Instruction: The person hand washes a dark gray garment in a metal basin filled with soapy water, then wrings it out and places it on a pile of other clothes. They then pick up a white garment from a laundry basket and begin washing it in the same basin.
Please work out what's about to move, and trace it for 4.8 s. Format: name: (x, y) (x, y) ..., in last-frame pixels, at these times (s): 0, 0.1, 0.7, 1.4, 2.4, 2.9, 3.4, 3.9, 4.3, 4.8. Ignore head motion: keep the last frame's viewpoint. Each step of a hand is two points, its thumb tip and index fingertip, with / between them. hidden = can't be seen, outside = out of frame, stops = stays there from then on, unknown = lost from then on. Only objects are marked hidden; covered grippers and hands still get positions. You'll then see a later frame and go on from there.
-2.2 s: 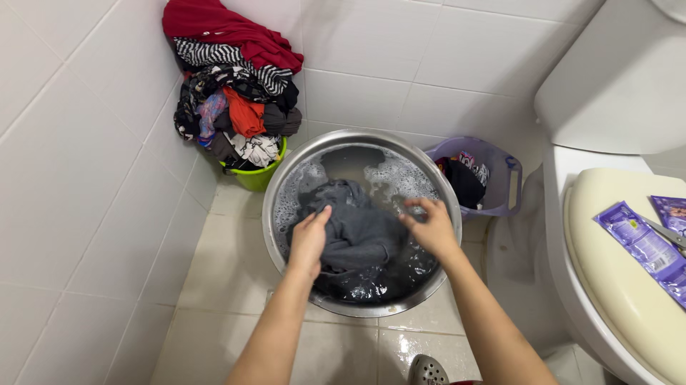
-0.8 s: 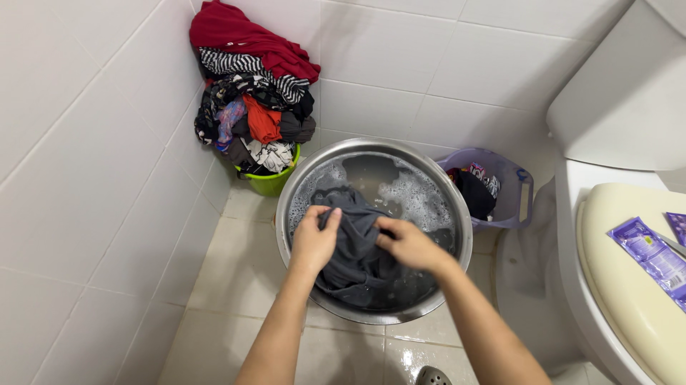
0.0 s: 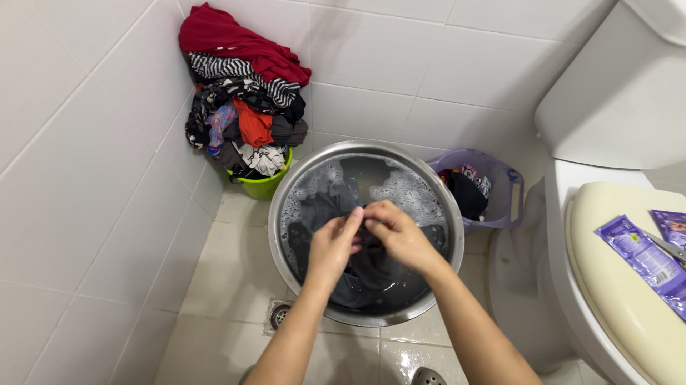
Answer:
dark gray garment: (359, 248) (359, 248) (354, 239) (365, 245) (346, 251) (348, 249) (348, 249) (343, 245) (367, 240) (354, 245)
left hand: (356, 213)/(359, 220) (355, 217)/(358, 223) (297, 205)/(311, 206) (332, 217)/(321, 208) (344, 207)/(347, 215) (341, 205)/(343, 215) (356, 217)/(358, 224) (313, 205)/(318, 202) (338, 207)/(341, 209) (358, 213)/(357, 211)
right hand: (368, 224)/(362, 219) (367, 229)/(359, 221) (414, 204)/(413, 201) (408, 205)/(403, 205) (360, 240)/(355, 242) (356, 243)/(353, 235) (357, 262)/(351, 246) (374, 238)/(371, 233) (412, 200)/(413, 196) (364, 238)/(366, 209)

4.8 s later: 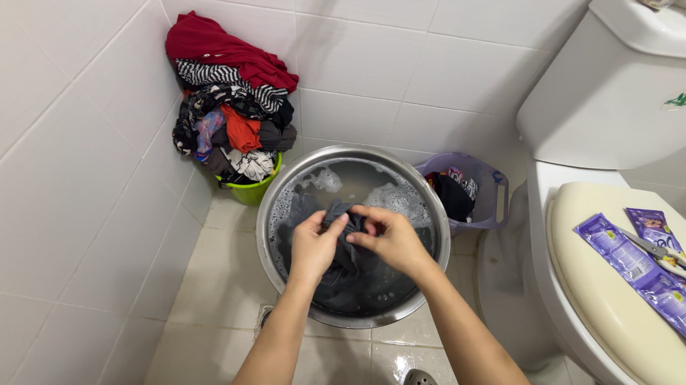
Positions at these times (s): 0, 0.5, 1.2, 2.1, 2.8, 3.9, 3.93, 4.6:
dark gray garment: (341, 248) (327, 246) (338, 250) (349, 239) (336, 251) (344, 251) (344, 251) (349, 240)
left hand: (344, 216)/(344, 214) (290, 203)/(297, 201) (317, 207)/(316, 217) (341, 231)/(338, 229) (310, 211)/(331, 216) (320, 212)/(329, 209) (317, 213)/(325, 208) (295, 214)/(303, 204)
right hand: (350, 240)/(351, 212) (356, 248)/(354, 236) (374, 207)/(367, 213) (384, 194)/(369, 196) (355, 214)/(357, 212) (364, 251)/(353, 236) (369, 250)/(359, 234) (406, 231)/(392, 218)

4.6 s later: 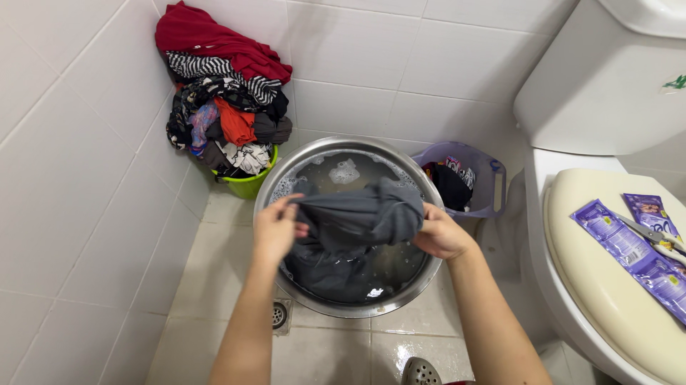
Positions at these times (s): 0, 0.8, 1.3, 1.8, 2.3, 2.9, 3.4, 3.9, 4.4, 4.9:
dark gray garment: (348, 230) (337, 224) (348, 229) (347, 230) (350, 240) (337, 236) (309, 223) (324, 247) (351, 245) (352, 246)
left hand: (294, 205)/(301, 196) (255, 190)/(258, 185) (313, 200)/(300, 177) (346, 243)/(329, 212) (342, 256)/(326, 222) (313, 213)/(295, 204) (307, 162)/(309, 175) (290, 198)/(273, 201) (355, 250)/(348, 211) (350, 222)/(353, 212)
right hand: (406, 220)/(392, 208) (461, 184)/(453, 183) (415, 203)/(419, 191) (374, 245)/(373, 215) (373, 251)/(376, 229) (375, 230)/(385, 211) (321, 269)/(337, 238) (369, 239)/(369, 224) (392, 229)/(388, 208) (350, 259)/(368, 221)

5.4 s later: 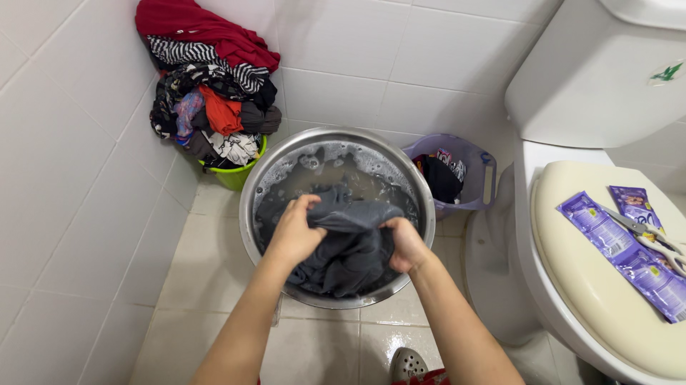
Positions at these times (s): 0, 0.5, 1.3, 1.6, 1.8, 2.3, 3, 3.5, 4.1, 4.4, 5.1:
dark gray garment: (343, 242) (343, 225) (334, 237) (332, 241) (327, 239) (321, 231) (329, 223) (345, 229) (356, 233) (356, 227) (337, 227)
left hand: (322, 225)/(316, 197) (346, 234)/(351, 234) (292, 215)/(300, 207) (292, 220)/(301, 216) (302, 220)/(301, 207) (319, 215)/(317, 197) (349, 237)/(352, 238) (344, 231)/(342, 226) (358, 226)/(356, 225) (348, 218)/(343, 216) (326, 184)/(336, 186)
right hand: (382, 223)/(365, 222) (384, 181)/(355, 193) (369, 235)/(359, 223) (381, 250)/(378, 236) (376, 236)/(381, 222) (316, 247)/(331, 234) (383, 197)/(359, 196) (386, 198)/(359, 198) (404, 195)/(379, 193) (405, 188)/(385, 183) (344, 215)/(354, 222)

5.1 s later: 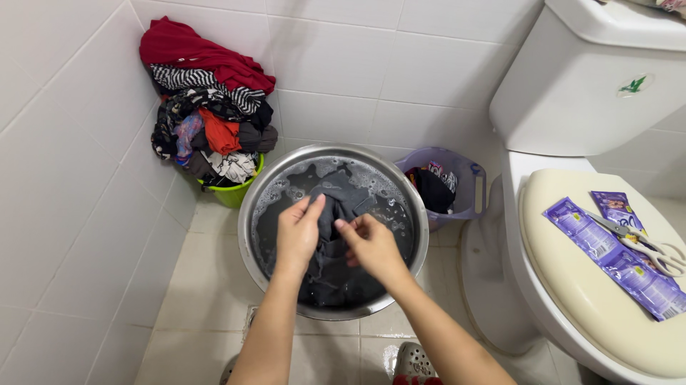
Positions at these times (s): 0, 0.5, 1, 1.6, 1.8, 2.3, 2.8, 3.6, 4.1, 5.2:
dark gray garment: (332, 237) (324, 241) (328, 240) (328, 241) (328, 238) (329, 239) (341, 230) (345, 231) (354, 226) (352, 236)
left hand: (320, 197)/(330, 198) (303, 204)/(311, 202) (333, 226)/(325, 234) (318, 204)/(323, 214) (331, 207)/(335, 219) (331, 210)/(330, 219) (310, 206)/(308, 208) (362, 271)/(337, 232) (354, 270)/(332, 231) (339, 250)/(313, 241)
right hand: (339, 226)/(349, 233) (387, 211)/(385, 208) (374, 203)/(375, 192) (338, 254)/(337, 245) (339, 259)/(338, 245) (350, 239)/(352, 238) (381, 195)/(380, 201) (360, 239)/(368, 230) (356, 246)/(362, 239) (367, 240)/(365, 238)

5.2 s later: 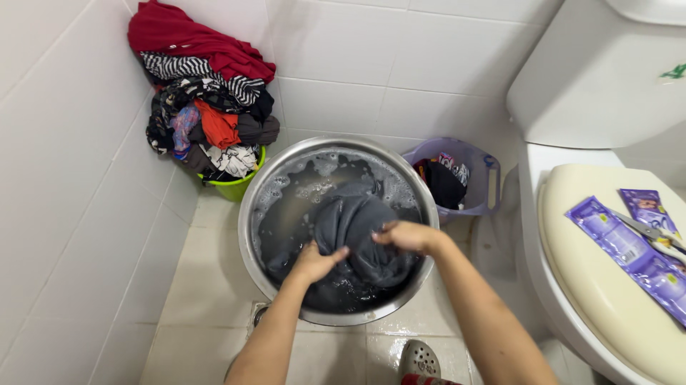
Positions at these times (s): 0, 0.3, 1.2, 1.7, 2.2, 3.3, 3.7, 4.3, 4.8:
dark gray garment: (359, 233) (364, 240) (338, 242) (320, 245) (321, 251) (317, 242) (335, 240) (335, 234) (327, 228)
left hand: (345, 249)/(318, 238) (337, 224)/(322, 224) (308, 217)/(322, 215) (278, 207)/(299, 201) (302, 208)/(314, 209) (347, 226)/(326, 220) (334, 253)/(310, 227) (324, 231)/(305, 216) (352, 249)/(351, 242)
right hand: (374, 238)/(373, 235) (387, 186)/(386, 192) (353, 230)/(360, 197) (351, 250)/(363, 239) (336, 241)/(337, 240) (340, 239)/(338, 234) (377, 197)/(372, 205) (377, 193)/(372, 203) (360, 201)/(353, 200)

